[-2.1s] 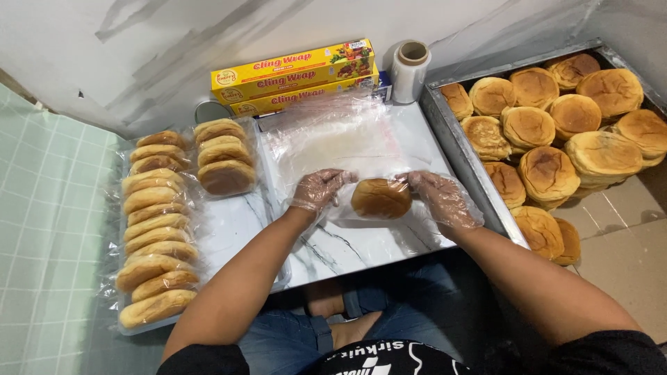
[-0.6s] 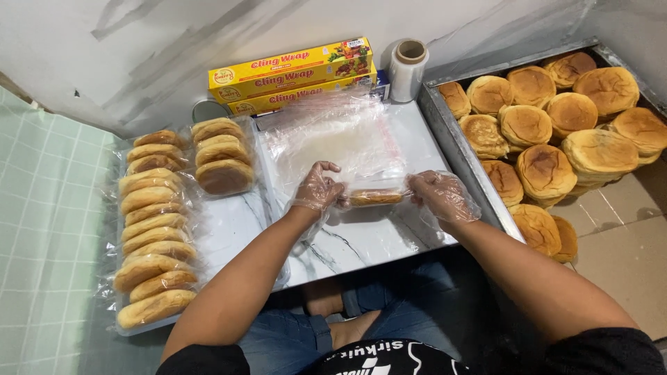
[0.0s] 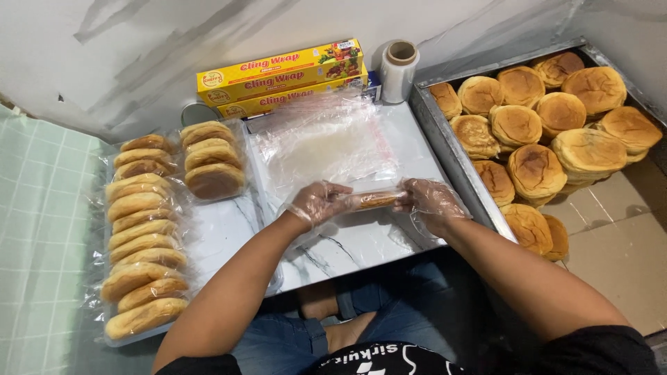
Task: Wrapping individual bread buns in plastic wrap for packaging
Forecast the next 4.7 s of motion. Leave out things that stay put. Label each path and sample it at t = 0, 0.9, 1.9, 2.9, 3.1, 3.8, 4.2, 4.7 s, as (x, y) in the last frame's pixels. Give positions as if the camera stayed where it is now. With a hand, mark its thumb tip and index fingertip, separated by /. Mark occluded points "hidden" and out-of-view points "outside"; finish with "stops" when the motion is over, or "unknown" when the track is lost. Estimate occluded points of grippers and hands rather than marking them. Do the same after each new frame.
bread bun in clear plastic wrapper: (376, 199) (365, 205) (371, 211) (366, 190) (371, 195) (366, 215) (368, 201) (366, 200)
left hand: (355, 204)/(355, 193) (350, 212)/(342, 199) (360, 226)/(360, 195) (356, 199)/(347, 177) (360, 210)/(353, 181) (352, 220)/(356, 203) (357, 215)/(357, 195) (356, 204)/(352, 188)
right hand: (403, 184)/(401, 188) (378, 208)/(376, 190) (380, 217)/(377, 194) (376, 207)/(376, 172) (378, 207)/(379, 185) (383, 205)/(374, 180) (374, 223)/(371, 193) (370, 218)/(368, 181)

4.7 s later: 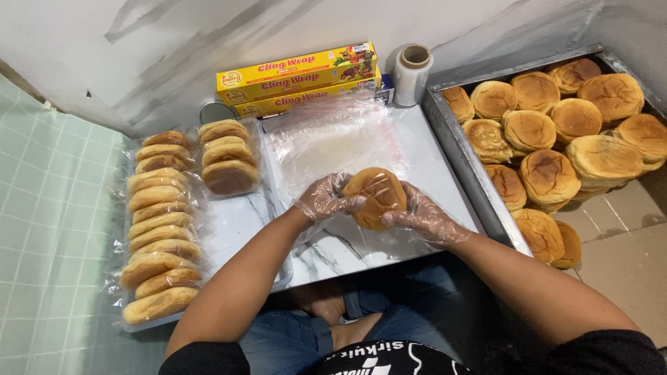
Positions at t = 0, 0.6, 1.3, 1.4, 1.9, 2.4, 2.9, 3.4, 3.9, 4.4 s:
bread bun in clear plastic wrapper: (374, 198) (374, 261) (359, 251) (341, 229) (233, 199) (240, 190) stops
left hand: (364, 201)/(361, 187) (364, 204)/(371, 221) (355, 261)/(361, 235) (333, 244)/(340, 210) (230, 220)/(224, 198) (224, 190)/(238, 180) (269, 222)/(255, 215) (266, 197)/(255, 195) (335, 189)/(327, 163) (333, 180)/(326, 179)
right hand: (378, 215)/(377, 179) (381, 260)/(360, 221) (410, 205)/(383, 179) (418, 178)/(395, 171) (410, 182)/(391, 179) (403, 186)/(387, 188) (399, 186)/(386, 190) (399, 188)/(386, 191) (392, 197)/(386, 193) (391, 199)/(387, 194)

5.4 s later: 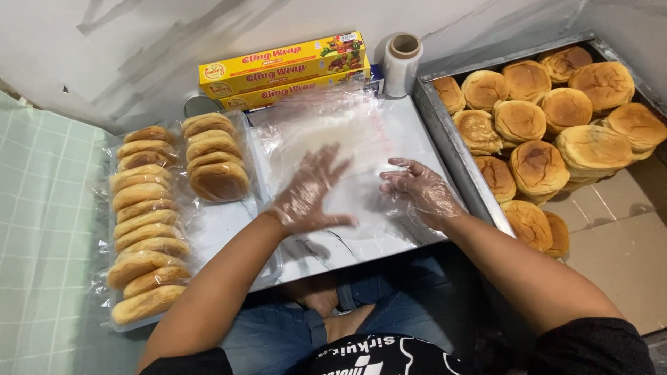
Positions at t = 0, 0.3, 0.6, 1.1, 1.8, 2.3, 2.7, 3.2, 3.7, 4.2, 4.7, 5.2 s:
round golden bread bun: (526, 226) (526, 226) (526, 226) (526, 226) (526, 226) (526, 226) (526, 226) (526, 226) (526, 226) (526, 226) (536, 224) (433, 230)
clear plastic bag: (349, 190) (353, 198) (353, 205) (356, 233) (355, 240) (364, 215) (371, 214) (372, 202) (361, 196) (360, 198) (359, 197) (355, 194)
left hand: (359, 227)/(354, 160) (330, 174)/(319, 148) (338, 182)/(345, 180) (354, 204)/(361, 202) (358, 199)/(368, 190) (373, 232)/(396, 214) (373, 227)/(389, 204) (367, 214)/(381, 190) (336, 185)/(340, 160) (337, 186)/(338, 161) (335, 185)/(338, 160) (333, 182)/(333, 158)
right hand: (390, 181)/(391, 159) (387, 197)/(385, 167) (385, 192)/(409, 153) (366, 225)/(361, 205) (365, 234)/(359, 213) (367, 236)/(369, 222) (371, 239)/(355, 214) (374, 233)/(365, 215) (486, 141)/(493, 103) (558, 226)/(562, 221) (523, 221)/(543, 201) (441, 215)/(428, 209)

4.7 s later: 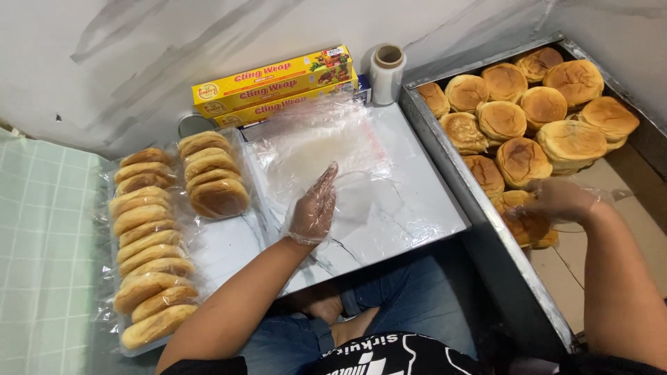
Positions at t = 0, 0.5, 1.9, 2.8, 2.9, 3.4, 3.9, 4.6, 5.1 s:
round golden bread bun: (523, 214) (431, 225) (369, 187) (340, 191) (327, 179) (360, 184) (369, 212) (363, 194) (364, 198)
clear plastic bag: (356, 201) (352, 199) (348, 191) (347, 197) (346, 189) (372, 166) (367, 205) (363, 192) (363, 194)
left hand: (333, 192)/(333, 167) (330, 188)/(329, 165) (304, 161)/(308, 152) (341, 184)/(332, 166) (325, 172)/(314, 159) (355, 182)/(338, 166) (347, 177)/(345, 170) (331, 179)/(336, 181) (325, 172)/(325, 182)
right hand: (511, 212)/(528, 191) (435, 211)/(422, 207) (382, 194)/(373, 177) (388, 195)/(390, 168) (394, 178)/(405, 159) (386, 192)/(373, 176) (389, 181)/(374, 182) (391, 165)/(392, 171) (397, 164)/(395, 177)

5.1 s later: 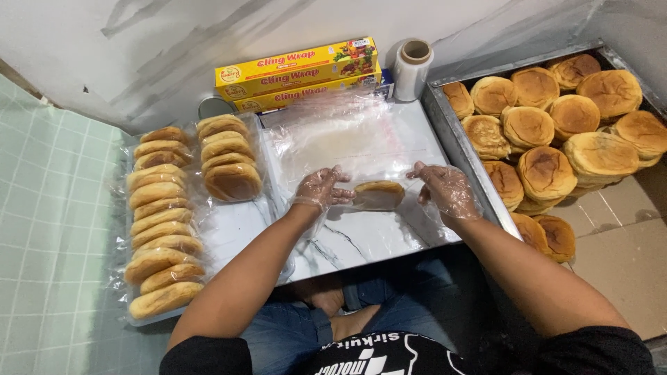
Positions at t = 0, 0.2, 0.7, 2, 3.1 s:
round golden bread bun: (377, 195) (376, 194) (377, 197) (376, 206) (377, 223)
clear plastic bag: (376, 191) (376, 189) (377, 192) (378, 207) (382, 225)
left hand: (340, 165)/(339, 175) (342, 170)/(339, 181) (356, 188)/(345, 188) (363, 202)/(360, 188) (362, 187)/(358, 177)
right hand: (414, 164)/(411, 177) (415, 169)/(413, 178) (413, 180)/(417, 187) (405, 174)/(411, 155) (380, 238)/(369, 210)

